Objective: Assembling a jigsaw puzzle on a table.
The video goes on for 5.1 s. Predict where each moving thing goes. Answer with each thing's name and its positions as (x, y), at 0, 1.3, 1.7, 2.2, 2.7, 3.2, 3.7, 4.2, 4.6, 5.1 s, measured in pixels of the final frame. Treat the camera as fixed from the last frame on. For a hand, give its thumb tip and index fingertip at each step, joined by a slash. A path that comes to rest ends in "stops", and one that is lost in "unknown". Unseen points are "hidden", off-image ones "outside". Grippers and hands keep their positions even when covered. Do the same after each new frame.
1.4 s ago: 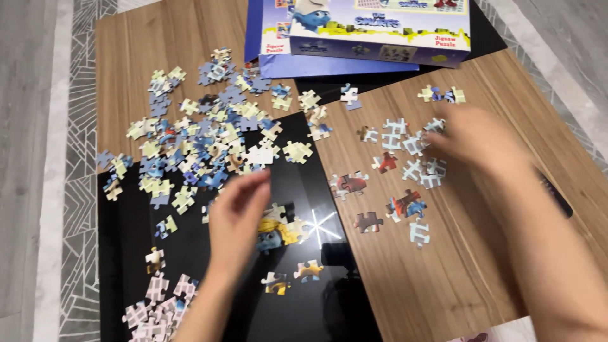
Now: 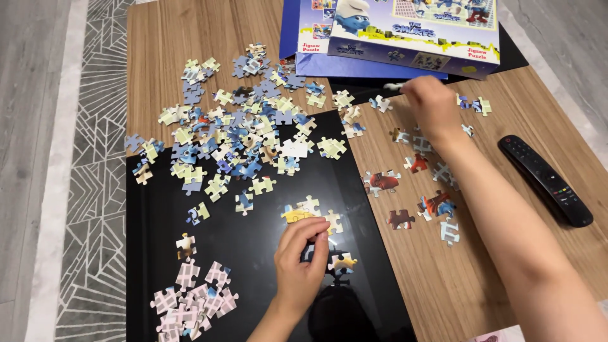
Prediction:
blue Smurf-face puzzle piece: hidden hidden hidden hidden hidden hidden (183, 158) (189, 161) (195, 167) (260, 208)
pale puzzle piece with grey-blue back: (302, 146) (310, 150) (313, 139) (312, 136) (315, 119) hidden hidden hidden hidden hidden
left hand: (323, 233)/(325, 225) (312, 233)/(312, 222) (307, 235)/(308, 225) (309, 238)/(309, 228) (309, 238)/(309, 227) (308, 235)/(308, 225) (243, 229)/(231, 228) (229, 228)/(217, 228) (198, 218)/(186, 216) (250, 213)/(248, 198)
right hand: (403, 95)/(408, 91) (309, 168)/(304, 148) (317, 150)/(308, 141) (317, 149)/(314, 142) (317, 126)/(316, 112) (297, 159)/(293, 157) (198, 164)/(177, 154) (200, 164)/(191, 155) (202, 162)/(205, 163) (268, 200)/(268, 202)

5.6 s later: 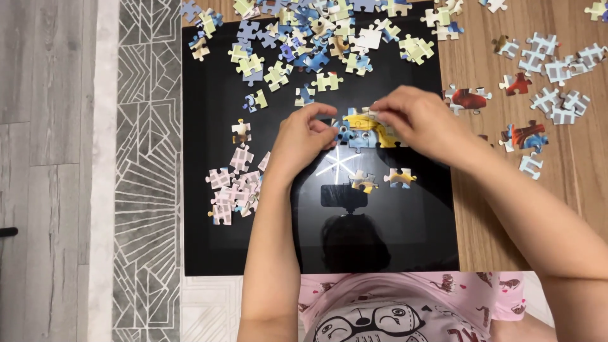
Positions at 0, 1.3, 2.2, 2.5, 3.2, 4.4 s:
blue Smurf-face puzzle piece: (342, 133) (337, 28) hidden hidden hidden hidden
blue patterned puzzle piece: hidden hidden outside outside (300, 7) hidden
left hand: (336, 132)/(335, 116) (309, 85)/(303, 74) (297, 76)/(296, 72) (298, 77)/(297, 73) (269, 77)/(266, 73) (290, 84)/(287, 79)
right hand: (379, 118)/(374, 109) (349, 26)/(350, 30) outside outside (309, 9)/outside (304, 7)/outside

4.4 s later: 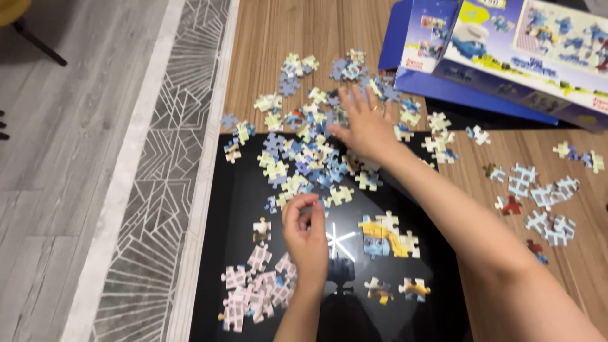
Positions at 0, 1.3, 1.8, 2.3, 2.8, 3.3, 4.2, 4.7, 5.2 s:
cream and blue puzzle piece: hidden hidden hidden hidden hidden hidden (372, 134) (385, 155) (405, 149)
left hand: (318, 204)/(316, 199) (342, 219)/(346, 212) (321, 133)/(325, 126) (329, 117)/(316, 98) (321, 132)/(313, 111) (330, 102)/(330, 97) (364, 137)/(364, 125) (375, 161)/(376, 149) (372, 188)/(369, 165)
right hand: (329, 133)/(340, 93) (374, 138)/(368, 133) (370, 135)/(365, 127) (338, 105)/(346, 88) (363, 130)/(353, 108) (362, 127)/(361, 113) (385, 141)/(381, 139) (393, 146)/(387, 142) (408, 149)/(400, 142)

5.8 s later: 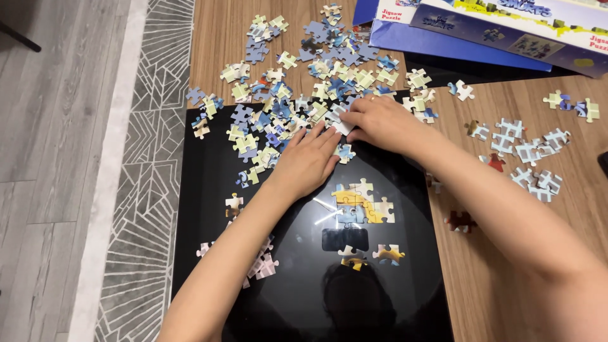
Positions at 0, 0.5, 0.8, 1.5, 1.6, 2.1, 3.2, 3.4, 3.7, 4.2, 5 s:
second white puzzle piece: hidden (347, 113) (350, 116) (357, 122) (358, 123) (359, 106) (364, 111) stops
light blue window-pattern puzzle piece: hidden hidden hidden hidden hidden hidden hidden hidden hidden (393, 49) (378, 83)
left hand: (336, 158)/(336, 135) (329, 145)/(330, 131) (338, 146)/(332, 129) (335, 140)/(329, 125) (333, 133)/(329, 122) (325, 123)/(323, 112) (353, 52)/(340, 36) (352, 56)/(339, 43) (348, 59)/(339, 40) (355, 51)/(350, 45) (313, 20)/(312, 6)
right hand: (351, 138)/(343, 117) (358, 115)/(362, 100) (350, 126)/(340, 115) (357, 132)/(359, 113) (359, 129)/(362, 112) (370, 103)/(367, 96) (370, 54)/(372, 33) (362, 56)/(367, 36) (377, 44)/(376, 37) (402, 45)/(395, 46) (353, 45)/(355, 23)

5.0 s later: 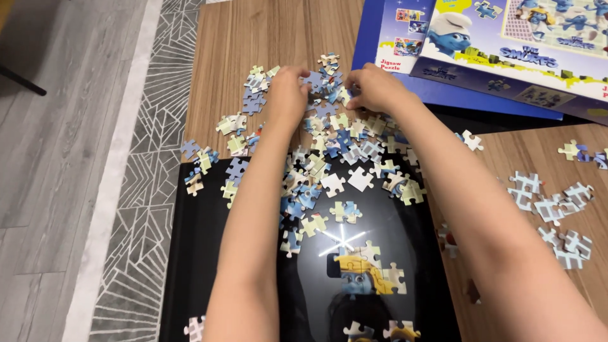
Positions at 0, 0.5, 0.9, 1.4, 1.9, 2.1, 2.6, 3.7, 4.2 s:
dark blue puzzle piece: hidden hidden (307, 110) (335, 150) (380, 213) (382, 268) (389, 287) (407, 272) (362, 276)
pale green and purple puzzle piece: (348, 97) (392, 111) (444, 153) (589, 160) (595, 163) (595, 173) (595, 173) hidden hidden
left hand: (308, 87)/(306, 74) (321, 108)/(313, 82) (316, 125)/(313, 110) (330, 151)/(324, 137) (375, 221)/(371, 201) (373, 277)/(368, 256) (369, 291)/(372, 285) (351, 313)/(350, 298) outside
right hand: (349, 108)/(350, 87) (399, 108)/(398, 107) (462, 151)/(456, 147) (607, 164)/(603, 158) (605, 162)/(600, 160) outside (440, 284)/(424, 268) (422, 267)/(412, 258) (380, 271)/(370, 260)

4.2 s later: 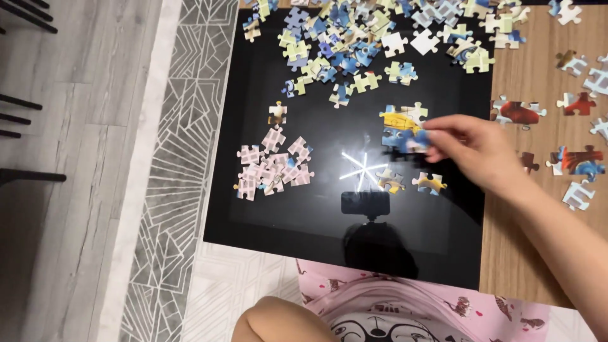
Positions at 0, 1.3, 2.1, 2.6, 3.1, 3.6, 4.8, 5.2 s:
dark blue puzzle piece: (413, 142) (307, 137) stops
pink puzzle piece with yellow tab: (246, 188) (246, 188) (243, 196) (241, 202) (225, 206) stops
pink checked puzzle piece: hidden hidden (304, 187) (309, 188) (309, 196) (316, 199) (316, 215) (316, 218)
left hand: (350, 209)/(346, 190) (264, 202)/(239, 185) (286, 215)/(272, 186) (312, 226)/(294, 187) (305, 229)/(284, 190) (298, 237)/(291, 217) (301, 232)/(300, 206) (310, 234)/(307, 209)
right hand: (434, 137)/(424, 129) (308, 206)/(293, 176) (310, 270)/(296, 210) (311, 266)/(303, 203) (318, 271)/(320, 201) (324, 269)/(319, 208) (340, 273)/(330, 217) (332, 263)/(320, 207)

